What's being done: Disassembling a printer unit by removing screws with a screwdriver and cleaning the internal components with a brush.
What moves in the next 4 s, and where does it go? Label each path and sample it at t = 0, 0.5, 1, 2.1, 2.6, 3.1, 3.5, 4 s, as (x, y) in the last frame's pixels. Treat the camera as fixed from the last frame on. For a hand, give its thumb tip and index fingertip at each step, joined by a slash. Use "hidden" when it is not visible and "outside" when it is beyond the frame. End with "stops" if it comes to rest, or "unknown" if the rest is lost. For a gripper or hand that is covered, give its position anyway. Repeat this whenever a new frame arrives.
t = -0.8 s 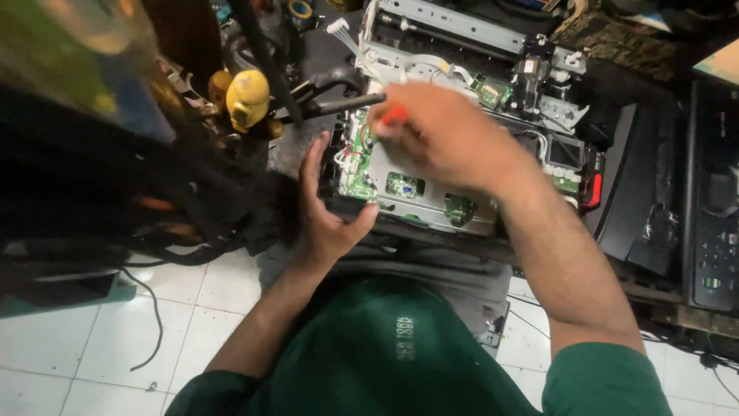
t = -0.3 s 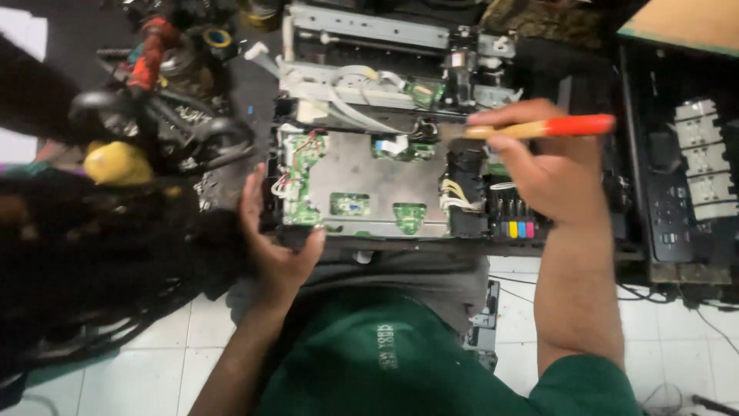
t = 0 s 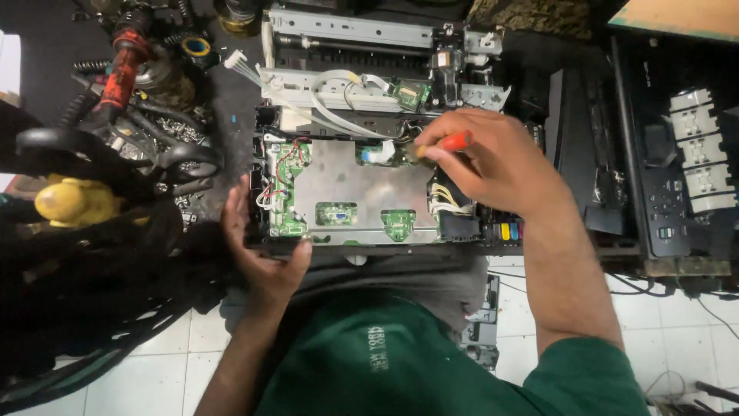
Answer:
wooden paintbrush with red-tipped handle: (436, 147) (493, 139) (598, 145) (456, 168) (457, 165) (625, 102) (590, 108) (602, 121)
left hand: (301, 237)/(232, 197) (301, 236)/(233, 195) (303, 240)/(233, 196) (316, 248)/(227, 195) (317, 248)/(226, 197) (303, 244)/(236, 201) (303, 241)/(238, 200) (296, 247)/(241, 193)
right hand: (430, 146)/(423, 149) (473, 146)/(464, 142) (572, 154)/(571, 159) (443, 173)/(457, 187) (443, 173)/(451, 186) (617, 82)/(620, 82) (579, 109)/(600, 82) (573, 183)/(568, 165)

